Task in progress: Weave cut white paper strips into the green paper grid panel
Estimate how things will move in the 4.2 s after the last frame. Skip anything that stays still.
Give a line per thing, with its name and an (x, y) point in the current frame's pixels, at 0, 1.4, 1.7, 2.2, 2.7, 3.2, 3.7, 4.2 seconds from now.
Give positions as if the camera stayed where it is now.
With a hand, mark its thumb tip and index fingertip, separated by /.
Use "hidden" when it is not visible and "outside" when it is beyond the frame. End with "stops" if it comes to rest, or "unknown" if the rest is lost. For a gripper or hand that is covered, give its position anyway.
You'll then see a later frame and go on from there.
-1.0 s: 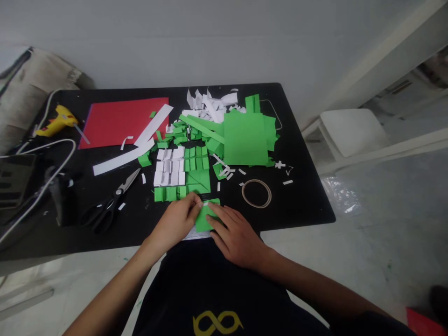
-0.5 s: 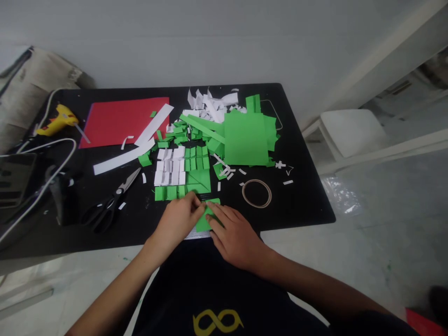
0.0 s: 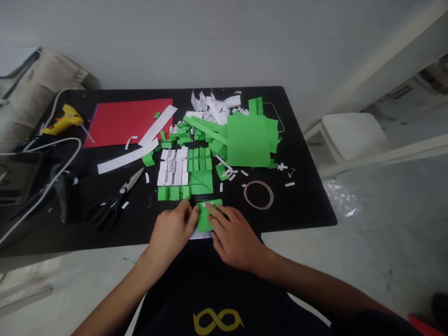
white tape backing strip: (204, 204) (209, 212) (211, 206) hidden hidden hidden hidden hidden
left hand: (196, 208)/(190, 217) (201, 216)/(202, 212) (205, 213)/(205, 212) (207, 212)/(210, 209) stops
right hand: (212, 233)/(205, 219) (215, 214)/(211, 208) (220, 206)/(215, 208) (216, 207)/(207, 204) stops

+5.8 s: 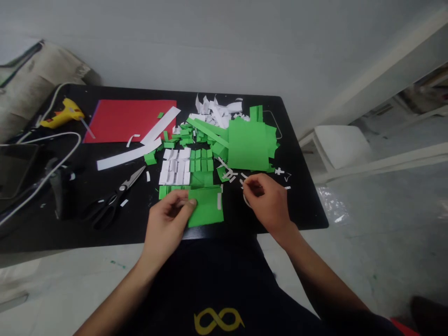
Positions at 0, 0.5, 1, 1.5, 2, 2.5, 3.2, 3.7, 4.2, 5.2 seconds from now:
small green folded paper module: (206, 206) (210, 207) (222, 219) (219, 211) (217, 211) (218, 212) (207, 198) (218, 204) (214, 203) (212, 193)
white tape backing strip: (219, 201) (221, 193) (214, 203) (214, 201) hidden hidden (240, 185) (241, 185) hidden hidden
left hand: (196, 199)/(194, 200) (203, 206)/(197, 202) (208, 208)/(207, 208) (210, 207)/(210, 209) (211, 211)/(213, 213) (210, 210)/(212, 213) (192, 198)/(193, 197) (217, 223)/(227, 221) (209, 226)/(204, 186) (202, 195)/(196, 189)
right hand: (247, 184)/(243, 186) (219, 201)/(219, 192) (219, 201)/(217, 201) (220, 204)/(215, 202) (220, 207)/(213, 207) (219, 205)/(215, 209) (248, 188)/(237, 185) (227, 192)/(222, 201) (220, 197)/(222, 197) (218, 182)/(217, 184)

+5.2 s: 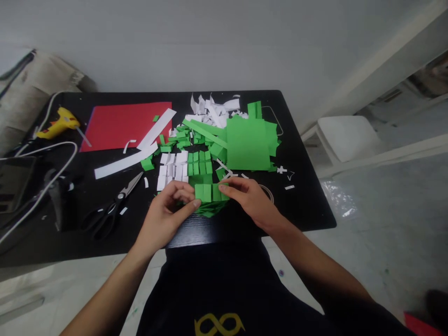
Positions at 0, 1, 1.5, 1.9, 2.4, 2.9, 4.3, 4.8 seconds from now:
small green folded paper module: (211, 199) (205, 197) (203, 187) (200, 187) (200, 186) (201, 185) (193, 185) (193, 185)
left hand: (200, 201)/(194, 194) (197, 200)/(197, 197) (196, 194)/(199, 188) (186, 195)/(190, 189) (188, 204)/(190, 190) (190, 203)/(189, 188) (195, 199)/(197, 190) (189, 200)/(177, 170)
right hand: (216, 187)/(216, 188) (213, 200)/(213, 182) (209, 188)/(206, 175) (207, 187)/(202, 174) (206, 185)/(203, 174) (206, 183)/(203, 173) (206, 185)/(195, 171) (182, 196)/(191, 163)

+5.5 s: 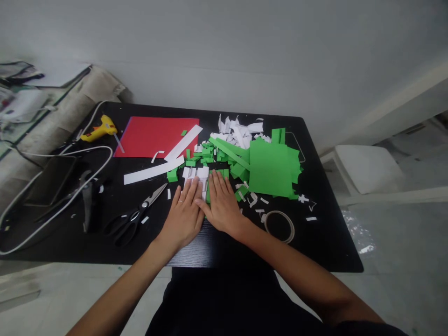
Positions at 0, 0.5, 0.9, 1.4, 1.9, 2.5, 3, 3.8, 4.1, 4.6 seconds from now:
small green folded paper module: hidden hidden hidden (219, 241) (222, 245) (227, 251) (224, 239) hidden hidden hidden
green and white paper grid panel: (206, 189) (211, 211) (213, 215) (212, 222) (210, 226) (209, 237) (202, 234) (212, 188) (214, 196) (217, 206)
left hand: (202, 206)/(204, 182) (197, 221)/(209, 192) (211, 222)/(213, 195) (200, 241)/(194, 206) (197, 259)/(191, 218) (178, 259)/(193, 241) (179, 257)/(190, 249) (189, 171)/(195, 165) (207, 204)/(193, 174) (208, 217)/(201, 203)
right hand: (196, 198)/(209, 175) (200, 219)/(212, 193) (206, 226)/(214, 197) (203, 270)/(210, 213) (218, 267)/(211, 234) (227, 267)/(228, 229) (248, 237)/(240, 223) (221, 194)/(227, 173) (225, 201)/(227, 189) (233, 214)/(235, 200)

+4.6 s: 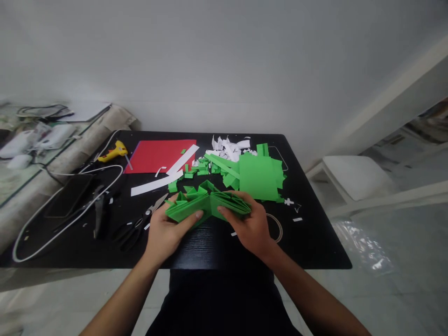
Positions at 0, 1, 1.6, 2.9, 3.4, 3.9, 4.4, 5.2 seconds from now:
green and white paper grid panel: (208, 203) (207, 210) (205, 208) (210, 232) (215, 228) (211, 227) (212, 234) (214, 236)
left hand: (201, 212)/(195, 203) (194, 194)/(205, 192) (189, 205)/(202, 191) (197, 210)/(211, 200) (204, 214)/(202, 198) (204, 210)/(205, 206) (213, 218)/(209, 213) (212, 213)/(209, 209)
right hand: (220, 207)/(221, 197) (238, 197)/(236, 192) (214, 234)/(213, 215) (220, 205)/(210, 215) (217, 219)/(215, 221) (214, 221)/(218, 214) (218, 223)/(225, 205) (217, 214)/(222, 207)

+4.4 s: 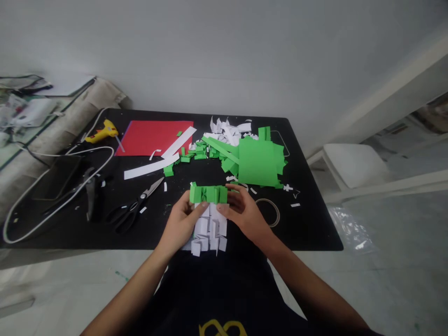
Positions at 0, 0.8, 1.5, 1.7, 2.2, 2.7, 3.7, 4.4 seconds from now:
green and white paper grid panel: (209, 218) (211, 220) (210, 216) (211, 216) (209, 215) (207, 216) (214, 208) (215, 204)
left hand: (210, 202)/(206, 198) (209, 198)/(206, 194) (206, 192)/(204, 195) (203, 190)/(202, 196) (195, 194)/(197, 186) (188, 204)/(190, 189) (189, 201)/(189, 195) (188, 195)/(188, 203)
right hand: (215, 208)/(223, 189) (214, 199)/(219, 191) (212, 195)/(216, 187) (214, 195)/(216, 185) (217, 224)/(227, 200) (228, 215)/(227, 199) (233, 193)/(236, 187) (237, 202)/(242, 196)

